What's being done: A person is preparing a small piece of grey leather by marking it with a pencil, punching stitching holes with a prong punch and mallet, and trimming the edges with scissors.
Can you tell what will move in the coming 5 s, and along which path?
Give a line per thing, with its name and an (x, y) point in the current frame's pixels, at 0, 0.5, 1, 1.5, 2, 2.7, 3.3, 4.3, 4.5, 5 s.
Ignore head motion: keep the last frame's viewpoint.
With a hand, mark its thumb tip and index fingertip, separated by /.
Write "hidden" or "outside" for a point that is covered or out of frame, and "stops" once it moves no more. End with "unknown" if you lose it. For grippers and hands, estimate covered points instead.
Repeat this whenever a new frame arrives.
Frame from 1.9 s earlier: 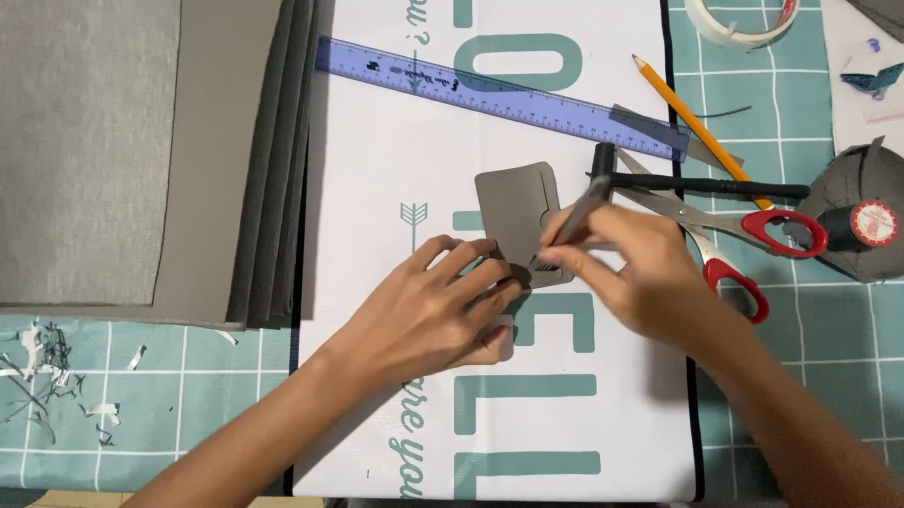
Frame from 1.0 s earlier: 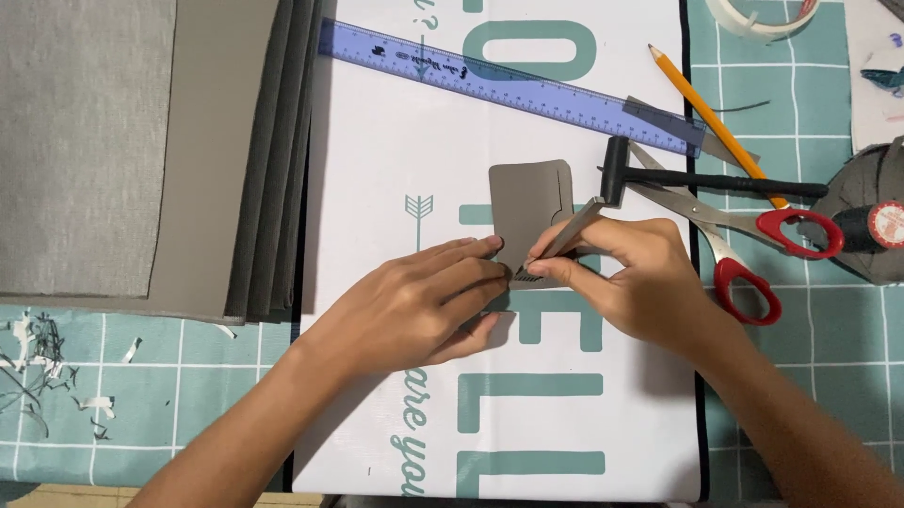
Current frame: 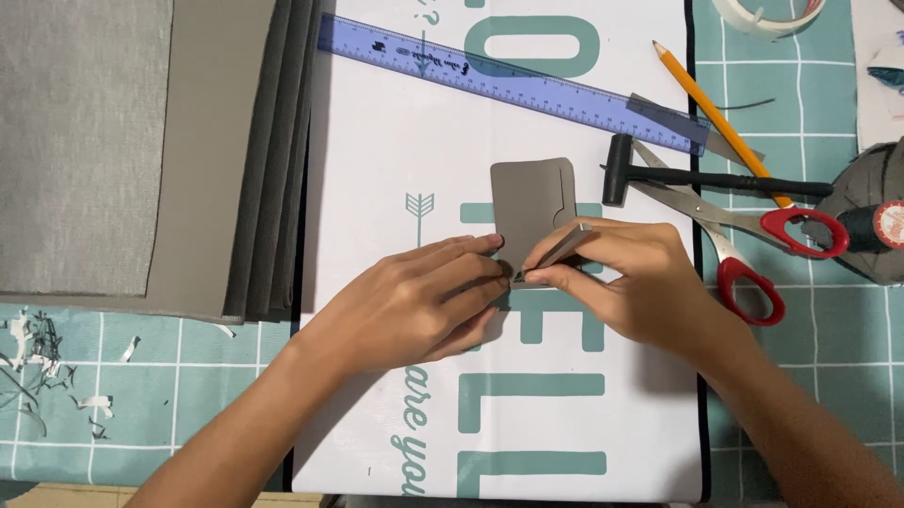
metal prong punch: (557, 250) (542, 255) (557, 251) (559, 261) (554, 244) (546, 253) (555, 249) (567, 271) (566, 268) hidden
small black mallet: (696, 178) (696, 178) (696, 178) (696, 178) (696, 178) (696, 178) (696, 178) (694, 189) (684, 167) (862, 215)
left hand: (498, 308)/(503, 287) (496, 300)/(502, 285) (558, 264)/(557, 250) (558, 273)/(551, 263) (526, 269)/(529, 255) (488, 301)/(506, 278) (562, 258)/(571, 233) (564, 284)/(561, 271) (561, 285)/(555, 268) (553, 282)/(552, 276)
right hand: (529, 279)/(535, 270) (523, 282)/(535, 278) (536, 275)/(558, 281) (619, 232)/(621, 193) (528, 279)/(542, 269) (527, 282)/(536, 270) (531, 285)/(545, 270) (661, 224)/(629, 137) (663, 185)/(652, 120) (548, 267)/(582, 242)

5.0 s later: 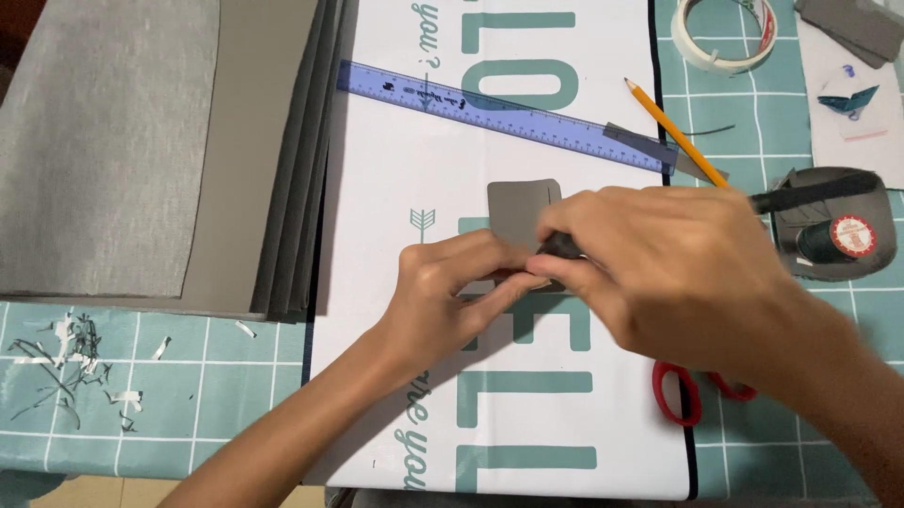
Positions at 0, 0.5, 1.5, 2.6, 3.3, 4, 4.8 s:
metal prong punch: hidden hidden (530, 269) (530, 260) (533, 265) (533, 269) (544, 250)
small black mallet: (763, 203) (725, 211) (770, 176) (746, 263) (652, 259) stops
left hand: (536, 276)/(535, 270) (532, 288)/(524, 276) (534, 274)/(533, 268) (532, 277)/(527, 264) (536, 276)/(534, 264) (538, 277)/(533, 266) (500, 316)/(491, 295)
right hand: (529, 259)/(555, 237) (508, 287)/(544, 272) (534, 254)/(555, 231) (714, 265)/(697, 215) (577, 323)/(568, 233) (567, 331)/(558, 247) (521, 280)/(524, 265)

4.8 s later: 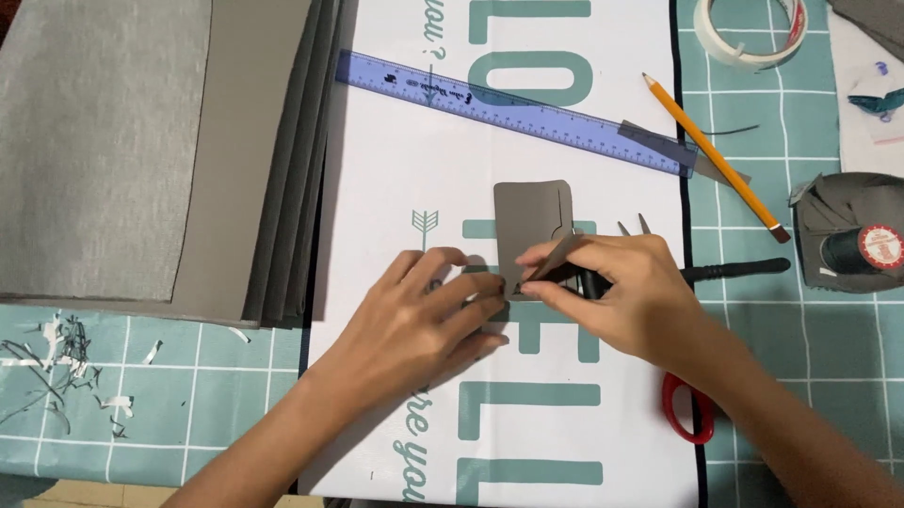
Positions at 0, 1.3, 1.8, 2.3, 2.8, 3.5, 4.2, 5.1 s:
small grey leather piece: (534, 237) (533, 240) (532, 240) (530, 239) (530, 239) (532, 240) (502, 279) (490, 285)
metal prong punch: (554, 258) (551, 257) (538, 259) (536, 261) (530, 261) (587, 224) (617, 258) (610, 265)
left hand: (506, 327)/(497, 305) (495, 349)/(494, 303) (492, 341)/(492, 304) (490, 338)/(491, 304) (482, 332)/(492, 304) (502, 330)/(502, 287) (515, 332)/(522, 311) (516, 340)/(529, 299)
right hand: (529, 290)/(532, 274) (525, 284)/(526, 277) (515, 290)/(522, 282) (517, 291)/(521, 291) (512, 293)/(519, 287) (546, 274)/(545, 244) (578, 281)/(587, 273) (566, 278)/(578, 274)

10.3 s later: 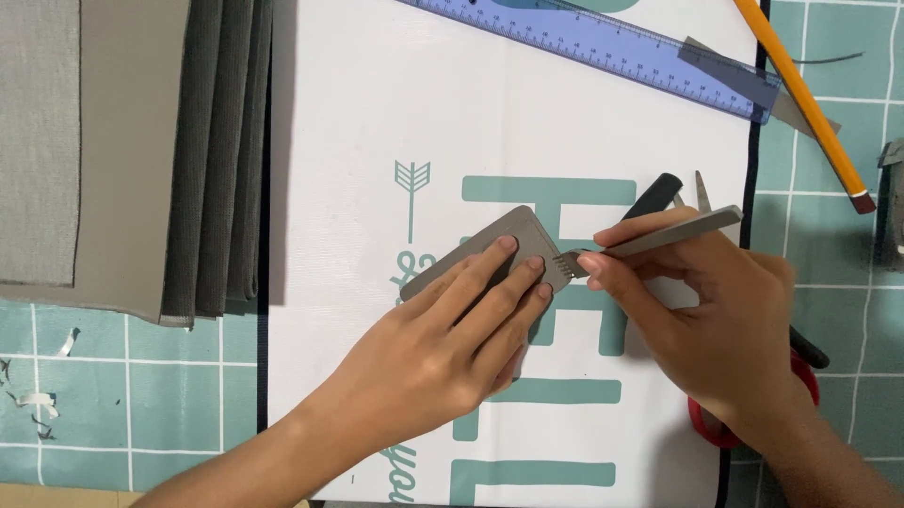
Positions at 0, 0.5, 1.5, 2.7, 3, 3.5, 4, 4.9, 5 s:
small grey leather piece: (492, 261) (492, 262) (492, 262) (492, 263) (493, 263) (506, 297) (526, 261) (510, 252) (505, 252)
metal prong punch: (653, 240) (648, 238) (649, 239) (635, 251) (628, 257) (600, 269) (603, 289) (611, 259) (613, 271)
left hand: (524, 334)/(544, 288) (521, 330)/(543, 288) (523, 331)/(544, 287) (524, 334)/(546, 287) (525, 333)/(548, 287) (608, 303)/(607, 229) (604, 285)/(601, 277) (586, 278)/(589, 267) (584, 281)/(582, 263)
right hand: (592, 255)/(606, 250) (589, 254)/(603, 246) (590, 255)/(605, 248) (584, 255)/(595, 272) (575, 264)/(593, 269) (590, 265)/(585, 266) (612, 275)/(601, 223) (585, 288)/(602, 233) (575, 288)/(584, 262)

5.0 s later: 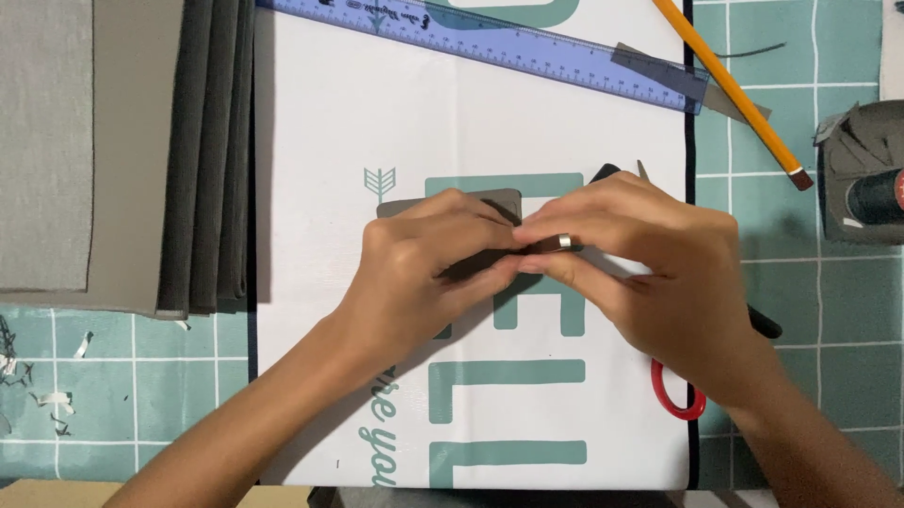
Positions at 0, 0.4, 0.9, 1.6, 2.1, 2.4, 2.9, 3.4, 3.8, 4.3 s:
metal prong punch: (545, 246) (547, 242) (540, 253) (532, 254) (527, 255) (535, 259) (543, 269) (547, 266) (534, 282) (540, 274)
small black mallet: (606, 175) (606, 175) (606, 175) (606, 175) (719, 182) (648, 256) (666, 205) (753, 162) (608, 235) (680, 209)
left hand: (526, 259)/(521, 243) (498, 299)/(494, 271) (493, 298)/(501, 265) (533, 265)/(538, 245) (526, 266)/(529, 250) (528, 271)/(533, 252) (537, 274)/(537, 260) (534, 274)/(539, 263) (526, 282)/(532, 267) (539, 277)/(534, 266)
right hand: (515, 264)/(518, 239) (511, 263)/(524, 242) (505, 262)/(520, 245) (589, 232)/(620, 189) (681, 200)/(693, 151) (588, 290)/(594, 226) (597, 229)/(622, 183) (610, 227)/(619, 217) (550, 285)/(579, 241) (628, 232)/(619, 210)

